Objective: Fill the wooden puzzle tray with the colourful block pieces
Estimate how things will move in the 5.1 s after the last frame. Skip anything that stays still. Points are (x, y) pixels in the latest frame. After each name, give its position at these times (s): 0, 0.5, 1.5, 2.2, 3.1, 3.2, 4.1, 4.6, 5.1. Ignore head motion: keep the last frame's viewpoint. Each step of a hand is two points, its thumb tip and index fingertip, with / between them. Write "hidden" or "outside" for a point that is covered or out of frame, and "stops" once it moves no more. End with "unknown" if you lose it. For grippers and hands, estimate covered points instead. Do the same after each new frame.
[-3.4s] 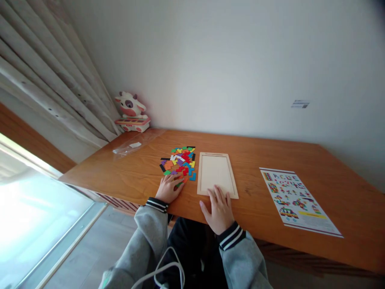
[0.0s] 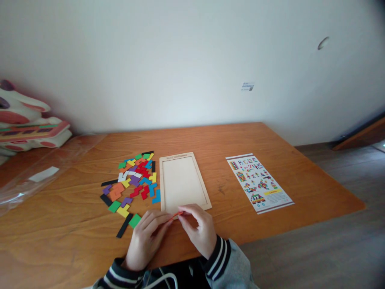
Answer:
orange U-shaped block: (177, 214) (177, 215) (173, 217) (197, 196) (198, 190) (197, 190) (199, 190) (197, 189) (197, 195)
left hand: (168, 222)/(173, 218) (165, 221)/(169, 219) (169, 221)/(170, 219) (171, 223)/(173, 213) (172, 223)/(175, 216) (172, 223)/(175, 216) (173, 221)/(178, 218) (174, 222)/(178, 219) (134, 226)/(135, 215)
right hand: (181, 216)/(176, 209) (178, 219)/(176, 213) (180, 218)/(179, 217) (199, 203)/(204, 195) (200, 186)/(198, 184) (199, 185)/(195, 184) (200, 208)/(194, 199) (196, 211)/(194, 196) (198, 213)/(193, 207)

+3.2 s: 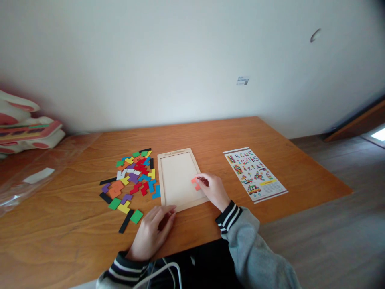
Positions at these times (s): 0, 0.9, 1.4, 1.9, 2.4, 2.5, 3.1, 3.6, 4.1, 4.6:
green square block: (137, 216) (137, 216) (137, 216) (136, 217) (150, 215) (150, 213) (168, 202) (166, 206) (170, 206) (169, 206)
left hand: (173, 216)/(176, 209) (174, 214)/(178, 211) (175, 215)/(178, 212) (136, 222)/(135, 211) (148, 223)/(149, 210) (149, 222)/(148, 210) (166, 208)/(168, 201) (164, 216)/(169, 206) (166, 221)/(173, 209) (155, 176)/(155, 171)
right hand: (197, 179)/(194, 179) (199, 201)/(193, 192) (196, 204)/(193, 190) (198, 205)/(193, 200) (199, 206)/(194, 204) (199, 206)/(195, 205) (200, 206)/(196, 207) (198, 208)/(193, 207) (195, 210)/(195, 204) (198, 207)/(194, 205)

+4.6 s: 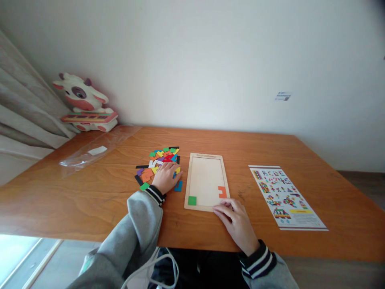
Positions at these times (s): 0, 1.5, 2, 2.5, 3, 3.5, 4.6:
yellow T-shaped block: (178, 170) (181, 168) (181, 170) (200, 191) (198, 200) (200, 196) (198, 200)
left hand: (181, 171)/(181, 167) (182, 170)/(178, 165) (182, 170)/(179, 161) (197, 194)/(198, 182) (200, 199)/(200, 188) (192, 187)/(196, 186) (190, 192)/(196, 189)
right hand: (217, 211)/(214, 208) (216, 211)/(212, 209) (216, 211)/(213, 209) (206, 208)/(204, 194) (200, 202)/(200, 199) (204, 197)/(202, 196) (203, 199)/(199, 196)

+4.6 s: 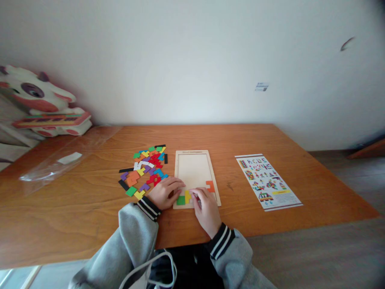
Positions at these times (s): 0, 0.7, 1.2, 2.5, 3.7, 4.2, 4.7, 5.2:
blue L-shaped block: (170, 188) (170, 188) (170, 188) (177, 183) (181, 186) (181, 187) (181, 189) (179, 191)
left hand: (180, 190)/(186, 187) (151, 202)/(153, 193) (170, 201)/(173, 194) (178, 184)/(177, 180) (173, 206)/(184, 192) (172, 210)/(184, 199) (175, 202)/(185, 189) (175, 203)/(183, 194)
right hand: (193, 195)/(188, 193) (184, 207)/(181, 197) (185, 206)/(185, 192) (191, 203)/(188, 193) (188, 206)/(182, 197) (188, 205)/(183, 197) (188, 205)/(183, 198) (188, 205)/(183, 200)

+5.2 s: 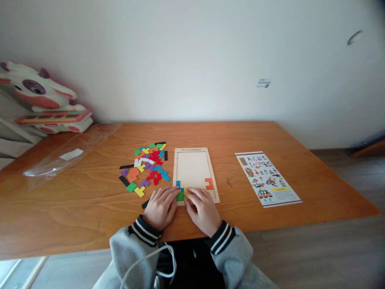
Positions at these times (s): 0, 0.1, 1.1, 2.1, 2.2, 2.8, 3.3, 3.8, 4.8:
green square block: (131, 187) (131, 187) (131, 187) (131, 188) (132, 187) (131, 187) (133, 188) (153, 187) (187, 182)
left hand: (175, 198)/(183, 190) (174, 198)/(183, 191) (174, 198)/(181, 193) (140, 192)/(138, 185) (141, 192)/(139, 185) (133, 190)/(131, 183) (136, 190)/(133, 184) (152, 194)/(151, 189) (176, 196)/(179, 191)
right hand: (188, 201)/(182, 196) (187, 201)/(182, 196) (188, 201)/(184, 196) (189, 202)/(184, 197) (189, 202)/(184, 198) (189, 201)/(184, 197) (189, 201)/(185, 198) (189, 201)/(184, 194) (192, 187)/(186, 180)

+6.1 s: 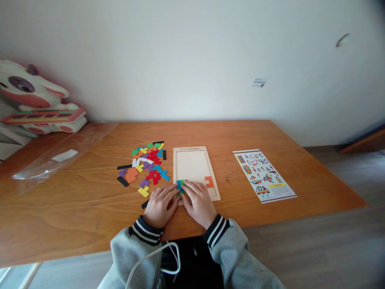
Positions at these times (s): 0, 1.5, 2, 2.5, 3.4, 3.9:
second orange U-shaped block: (130, 177) (129, 177) (130, 179) (185, 181) (182, 177) (185, 168)
left hand: (178, 196)/(180, 191) (133, 180)/(128, 172) (132, 185)/(129, 174) (191, 191)/(190, 184) (185, 183)/(185, 182) (176, 183)/(176, 171)
right hand: (183, 195)/(178, 188) (187, 202)/(187, 191) (189, 200)/(188, 189) (193, 197)/(190, 186) (186, 186)/(185, 179) (188, 168)/(187, 166)

